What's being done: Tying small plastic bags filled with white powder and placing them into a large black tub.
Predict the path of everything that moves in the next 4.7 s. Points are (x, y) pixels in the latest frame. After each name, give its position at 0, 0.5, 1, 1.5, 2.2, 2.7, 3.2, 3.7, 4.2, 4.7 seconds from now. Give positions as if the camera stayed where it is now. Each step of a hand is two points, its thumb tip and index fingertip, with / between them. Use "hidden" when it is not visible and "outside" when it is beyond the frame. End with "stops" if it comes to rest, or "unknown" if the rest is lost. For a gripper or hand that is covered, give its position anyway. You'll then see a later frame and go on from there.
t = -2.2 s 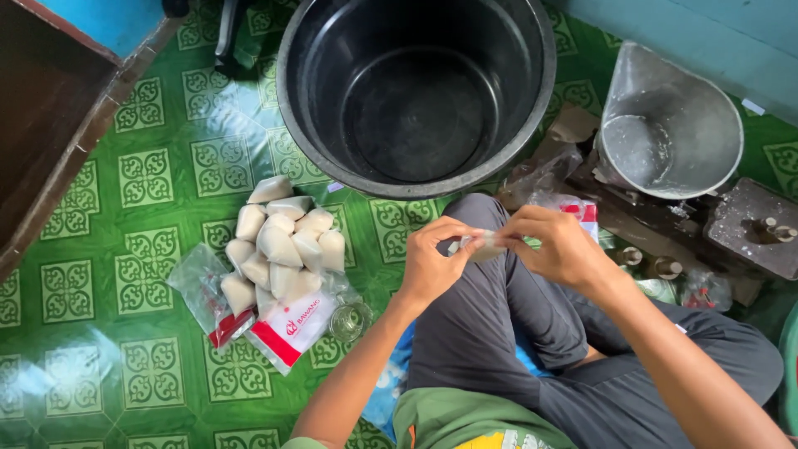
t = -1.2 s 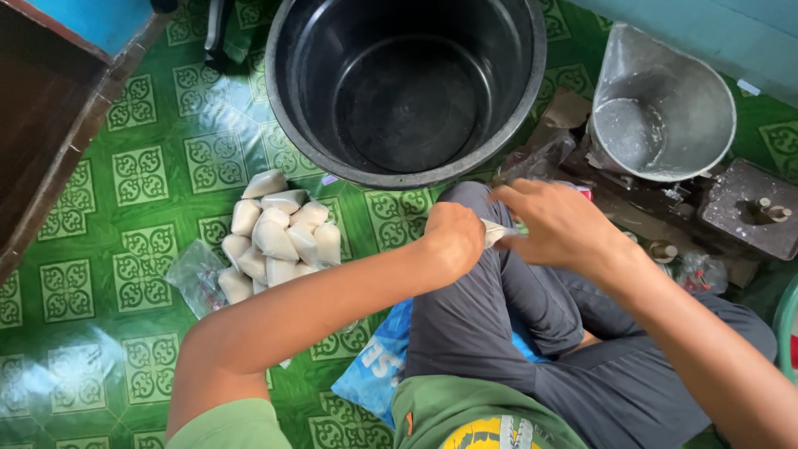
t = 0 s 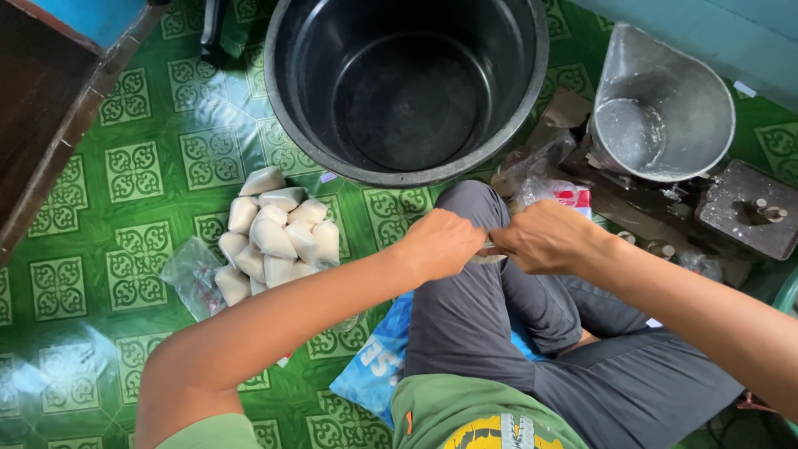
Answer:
small hand-tied bag of white powder: (489, 253) (502, 276) (489, 253) (494, 271) (506, 245) (721, 299) (609, 406) (550, 287) (554, 293) (558, 193)
left hand: (463, 241)/(461, 249) (474, 267)/(487, 258) (469, 258)/(459, 255) (485, 256)/(485, 281) (496, 241)/(496, 264) (600, 302)/(612, 326) (586, 388)/(553, 388) (536, 267)/(499, 274) (538, 282)/(516, 292) (544, 238)/(541, 251)
right hand: (510, 248)/(517, 249) (527, 274)/(534, 274) (512, 251)/(521, 257) (502, 257)/(517, 281) (515, 255)/(503, 263) (583, 277)/(602, 289) (594, 338)/(602, 338) (578, 264)/(595, 283) (590, 294)/(617, 305) (520, 270)/(525, 279)

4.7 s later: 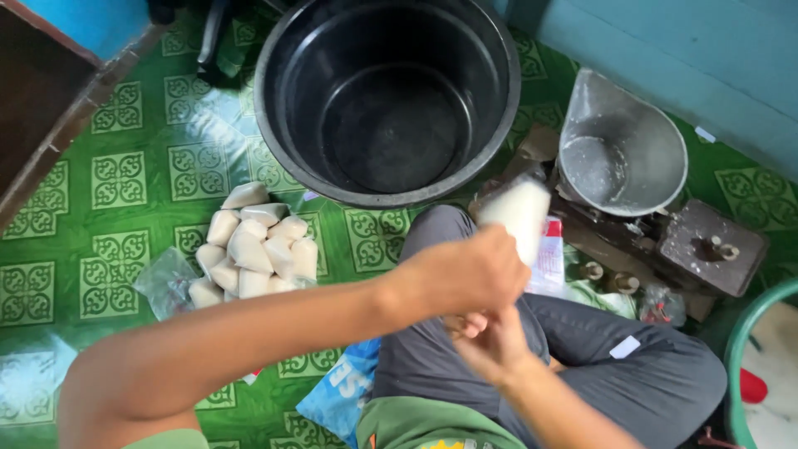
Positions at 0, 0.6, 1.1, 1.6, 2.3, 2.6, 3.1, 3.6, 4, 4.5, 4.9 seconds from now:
small hand-tied bag of white powder: (516, 220) (453, 250) (448, 244) (448, 248) (446, 249) (448, 249) (449, 252) (453, 255) (447, 250) (451, 253) (454, 257)
left hand: (501, 261)/(498, 273) (439, 274)/(436, 278) (438, 240)/(437, 256) (433, 228)/(444, 248) (444, 240)/(443, 241) (452, 243)/(455, 244) (455, 245)/(443, 234) (451, 250)/(445, 226) (453, 248)/(445, 238) (457, 245)/(453, 243) (441, 244)/(432, 252)
right hand: (482, 292)/(486, 301) (477, 273)/(492, 272) (470, 240)/(474, 260) (475, 235)/(478, 256) (455, 240)/(460, 234) (458, 238)/(464, 223) (455, 242)/(453, 240) (465, 236)/(455, 250) (464, 248)/(463, 250) (461, 241)/(463, 250) (480, 251)/(481, 259)

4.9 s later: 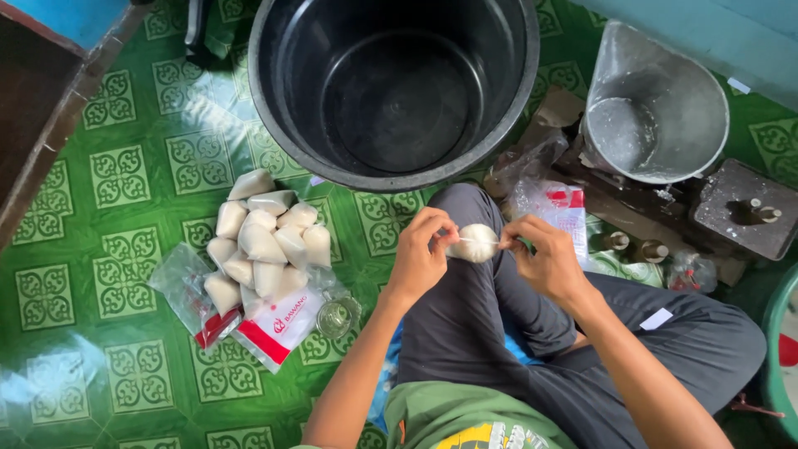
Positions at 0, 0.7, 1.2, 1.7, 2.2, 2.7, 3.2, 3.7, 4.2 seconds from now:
left hand: (461, 230)/(452, 239) (470, 240)/(463, 246) (479, 239)/(473, 246) (480, 231)/(471, 238) (481, 230)/(468, 209) (485, 235)/(473, 200) (483, 240)/(477, 196) (474, 225)/(469, 204) (478, 234)/(469, 218)
right hand: (503, 234)/(504, 244) (490, 235)/(494, 237) (490, 221)/(499, 237) (480, 226)/(488, 230) (476, 230)/(480, 220) (477, 222)/(474, 223) (487, 216)/(484, 216) (499, 216)/(482, 226) (486, 233)/(494, 239)

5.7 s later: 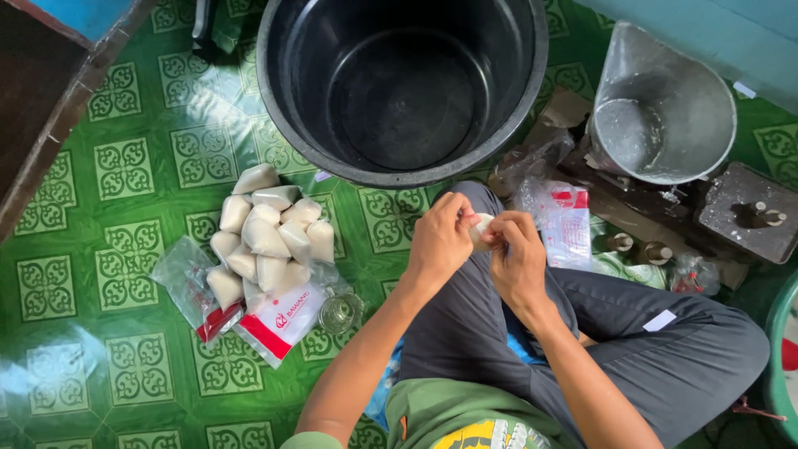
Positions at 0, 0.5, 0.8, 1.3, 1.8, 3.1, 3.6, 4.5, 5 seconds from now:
small hand-tied bag of white powder: (480, 229) (492, 232) (494, 243) (404, 150) (402, 171) (390, 169) stops
small bag of white powder: (267, 238) (267, 238) (267, 238) (267, 238) (267, 238) (279, 247) (247, 219) (409, 153) (409, 130)
small bag of white powder: (271, 273) (271, 273) (271, 273) (271, 273) hidden (266, 276) (212, 231) (449, 144) (439, 152)
left hand: (480, 214)/(466, 221) (436, 233)/(439, 225) (464, 301)/(444, 253) (406, 174)/(400, 135) (395, 171)/(396, 170) (288, 242)/(244, 249) (253, 215)/(210, 212) (451, 162)/(448, 129) (414, 119)/(416, 97)
right hand: (494, 227)/(491, 236) (475, 245)/(501, 221) (510, 234)/(498, 229) (444, 232)/(449, 215) (467, 223)/(461, 213) (462, 223)/(461, 211) (465, 224)/(461, 210) stops

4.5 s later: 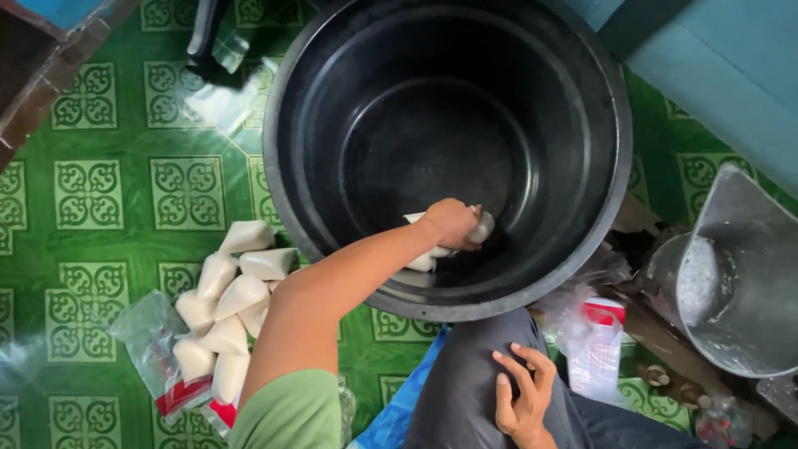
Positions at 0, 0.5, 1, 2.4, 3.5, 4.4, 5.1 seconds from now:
small bag of white powder: (430, 224) (436, 203) stops
small bag of white powder: (479, 227) (474, 247) stops
small bag of white powder: hidden hidden (317, 310) (335, 331) (450, 251) stops
small bag of white powder: hidden hidden (282, 310) (299, 334) (423, 234) (422, 224) (422, 224)
small bag of white powder: (294, 285) (294, 285) (294, 285) (294, 285) (294, 285) (303, 279) (329, 297)
small bag of white powder: hidden hidden (257, 313) (257, 313) (257, 313) (257, 313) (287, 303)
left hand: (479, 249)/(480, 205) (455, 236)/(460, 200) (326, 324)/(279, 294) (334, 394)/(299, 328) (458, 238)/(455, 196) (315, 297)/(284, 272) (330, 313)/(318, 283)

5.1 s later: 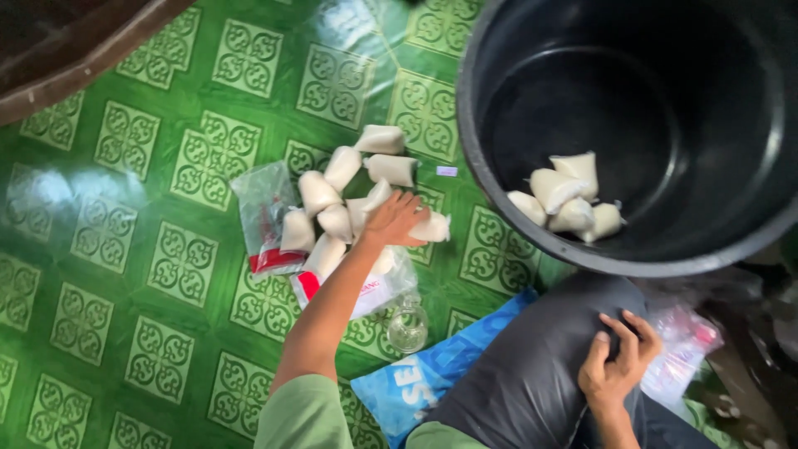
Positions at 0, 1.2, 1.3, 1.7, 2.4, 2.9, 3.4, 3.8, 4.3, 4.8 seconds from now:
small bag of white powder: (429, 227) (680, 204) (661, 210) (634, 204) stops
small bag of white powder: (389, 218) (641, 185) (634, 185) (613, 183) (611, 156) stops
small bag of white powder: (335, 222) (335, 222) (335, 222) (335, 222) (335, 217) (335, 214) (345, 211) (406, 210) (608, 162) (630, 169)
small bag of white powder: (372, 202) (372, 202) (372, 202) (372, 202) (372, 202) (365, 212) (375, 215) (453, 236) (625, 206) (633, 210)
left hand: (424, 241)/(424, 210) (672, 228)/(642, 196) (649, 230)/(631, 200) (623, 231)/(624, 192) (383, 191)/(381, 173) (389, 226)/(355, 207) (385, 232)/(362, 209) (461, 263)/(434, 212) (601, 229)/(607, 190) (641, 230)/(653, 197)

